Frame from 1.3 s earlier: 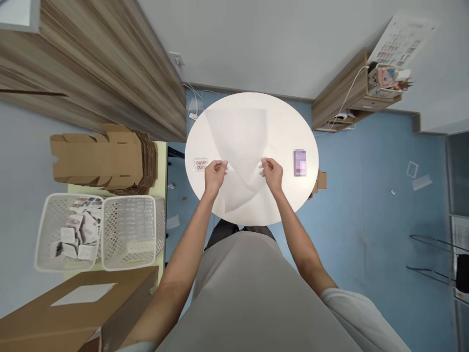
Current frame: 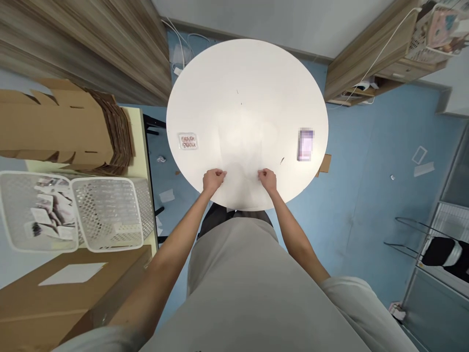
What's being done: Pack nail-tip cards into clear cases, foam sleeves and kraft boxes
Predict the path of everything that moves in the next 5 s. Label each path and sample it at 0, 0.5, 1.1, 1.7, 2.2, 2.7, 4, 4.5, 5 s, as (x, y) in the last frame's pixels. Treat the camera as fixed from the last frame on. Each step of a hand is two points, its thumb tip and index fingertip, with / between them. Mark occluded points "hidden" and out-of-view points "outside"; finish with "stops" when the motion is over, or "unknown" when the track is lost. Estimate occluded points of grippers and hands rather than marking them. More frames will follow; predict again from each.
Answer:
white translucent foam sheet: (241, 164) (242, 163) (242, 159) (240, 160) (242, 156) (238, 145) (228, 138) (228, 139) (225, 132)
clear case of nail tips: (188, 141) (188, 141) (188, 141) (211, 157) (232, 178) hidden hidden hidden hidden
left hand: (225, 171)/(224, 175) (226, 157)/(223, 161) (217, 154)/(209, 144) (214, 166)/(214, 153) (227, 184)/(236, 175) (227, 183)/(234, 175) (222, 181)/(220, 172) (228, 185)/(236, 175) (229, 185)/(236, 176)
right hand: (260, 170)/(260, 176) (260, 157)/(262, 164) (260, 172)/(261, 175) (255, 187)/(257, 187) (256, 190)/(255, 192) (226, 187)/(225, 188) (236, 175)/(239, 176) (236, 176)/(239, 176) (215, 144)/(223, 132)

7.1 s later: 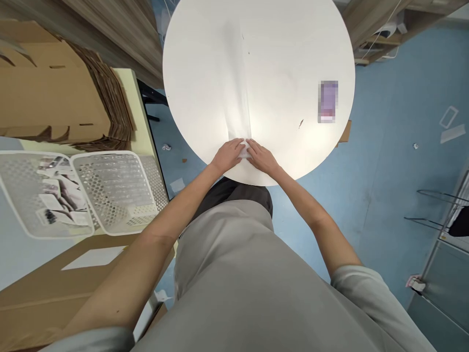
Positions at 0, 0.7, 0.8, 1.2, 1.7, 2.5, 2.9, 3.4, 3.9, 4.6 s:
white translucent foam sheet: (237, 103) (235, 103) (235, 102) (238, 106) (238, 109) (237, 105) (236, 111) (238, 112) stops
left hand: (240, 159)/(247, 147) (243, 154)/(246, 140) (245, 155)/(244, 140) (238, 137)/(235, 139) (237, 128)/(231, 124) (241, 139)/(247, 125) (241, 145)/(241, 135) (234, 128)/(231, 129) (237, 133)/(242, 117) (236, 139)/(233, 141)
right hand: (246, 156)/(243, 149) (252, 152)/(243, 142) (251, 150)/(244, 141) (245, 135)/(246, 136) (245, 124)/(252, 121) (239, 141)/(237, 118) (242, 144)/(242, 134) (240, 119)/(248, 116) (238, 131)/(239, 118) (242, 138)/(244, 134)

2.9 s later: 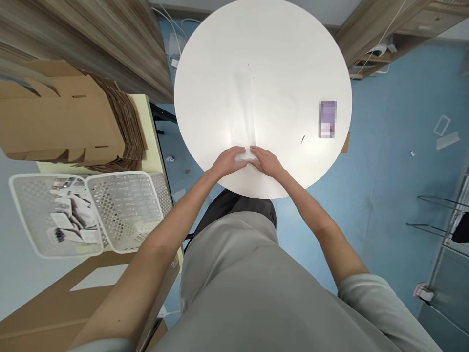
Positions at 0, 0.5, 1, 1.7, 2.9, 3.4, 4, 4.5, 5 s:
white translucent foam sheet: (243, 130) (244, 131) (245, 132) (243, 133) (244, 146) (245, 136) (242, 135) (226, 118) (212, 106)
left hand: (247, 161)/(247, 151) (239, 144)/(237, 144) (243, 149)/(247, 134) (242, 155)/(239, 156) (243, 164)/(244, 150) (241, 143)/(237, 145) (245, 151)/(243, 151) (221, 130)/(218, 121) (213, 120)/(206, 111)
right hand: (248, 159)/(248, 149) (246, 135)/(252, 132) (243, 147)/(244, 134) (248, 154)/(249, 149) (246, 164)/(247, 153) (249, 135)/(255, 140) (249, 136)/(247, 134) (231, 123)/(233, 126) (220, 114)/(222, 115)

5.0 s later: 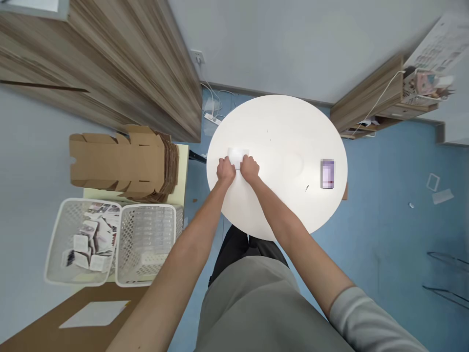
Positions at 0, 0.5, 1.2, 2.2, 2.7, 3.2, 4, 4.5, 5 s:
kraft cardboard mailer box: (117, 161) (117, 161) (117, 161) (118, 161) (120, 162) (109, 148) (276, 182) (272, 182) (274, 185)
left hand: (236, 166)/(231, 159) (247, 208)/(250, 200) (201, 204)/(206, 199) (160, 175)/(164, 177) (157, 178)/(162, 179) (105, 181)/(118, 177) (261, 210)/(265, 206) (254, 210)/(261, 203) (251, 207)/(258, 197)
right hand: (243, 163)/(243, 163) (252, 197)/(248, 195) (235, 211)/(231, 210) (173, 192)/(169, 184) (175, 194)/(169, 186) unknown

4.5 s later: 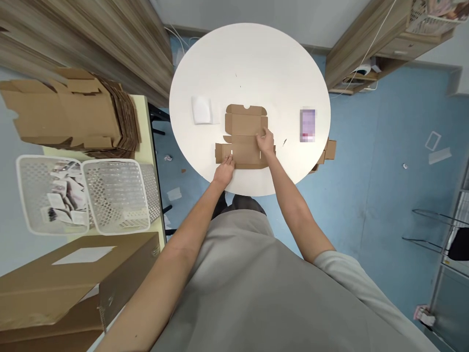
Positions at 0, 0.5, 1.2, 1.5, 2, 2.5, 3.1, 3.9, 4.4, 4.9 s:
kraft cardboard mailer box: (245, 138) (247, 142) (247, 145) (247, 146) (248, 147) (248, 147) (248, 146) (248, 147) (250, 150) (249, 153)
left hand: (228, 168)/(236, 163) (225, 166)/(233, 156) (227, 160)/(233, 147) (227, 160)/(232, 145) (232, 158)/(231, 156) (231, 161)/(230, 155) (231, 160)/(231, 154) (234, 159)/(234, 154) (236, 162)/(235, 158) (233, 164)/(232, 162)
right hand: (251, 131)/(259, 122) (246, 168)/(259, 138) (252, 166)/(259, 144) (251, 166)/(258, 144) (250, 171)/(257, 145) (251, 167)/(258, 148) (271, 166)/(273, 164) (256, 165)/(257, 165) (262, 163)/(262, 163) (260, 164)/(262, 170)

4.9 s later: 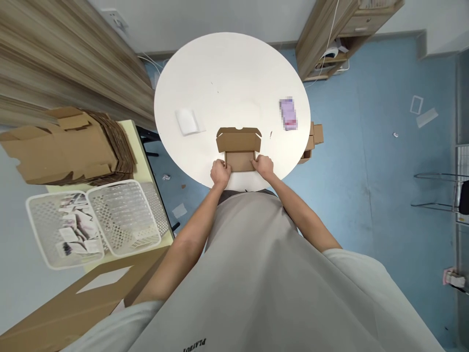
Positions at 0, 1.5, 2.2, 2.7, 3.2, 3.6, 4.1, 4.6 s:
white translucent foam sheet: (188, 121) (200, 164) (241, 158) (240, 158) (242, 160) (242, 160) (242, 160) hidden
left hand: (227, 165)/(225, 163) (199, 166)/(193, 159) (236, 162)/(236, 157) (234, 162)/(235, 158) (218, 151)/(211, 144) (223, 147)/(218, 134) (225, 162)/(229, 156) (231, 163)/(232, 155)
right hand: (252, 159)/(255, 165) (231, 164)/(234, 152) (246, 161)/(248, 163) (249, 161)/(247, 162) (262, 152)/(264, 148) (255, 148)/(256, 141) (259, 159)/(255, 155) (259, 163)/(257, 163)

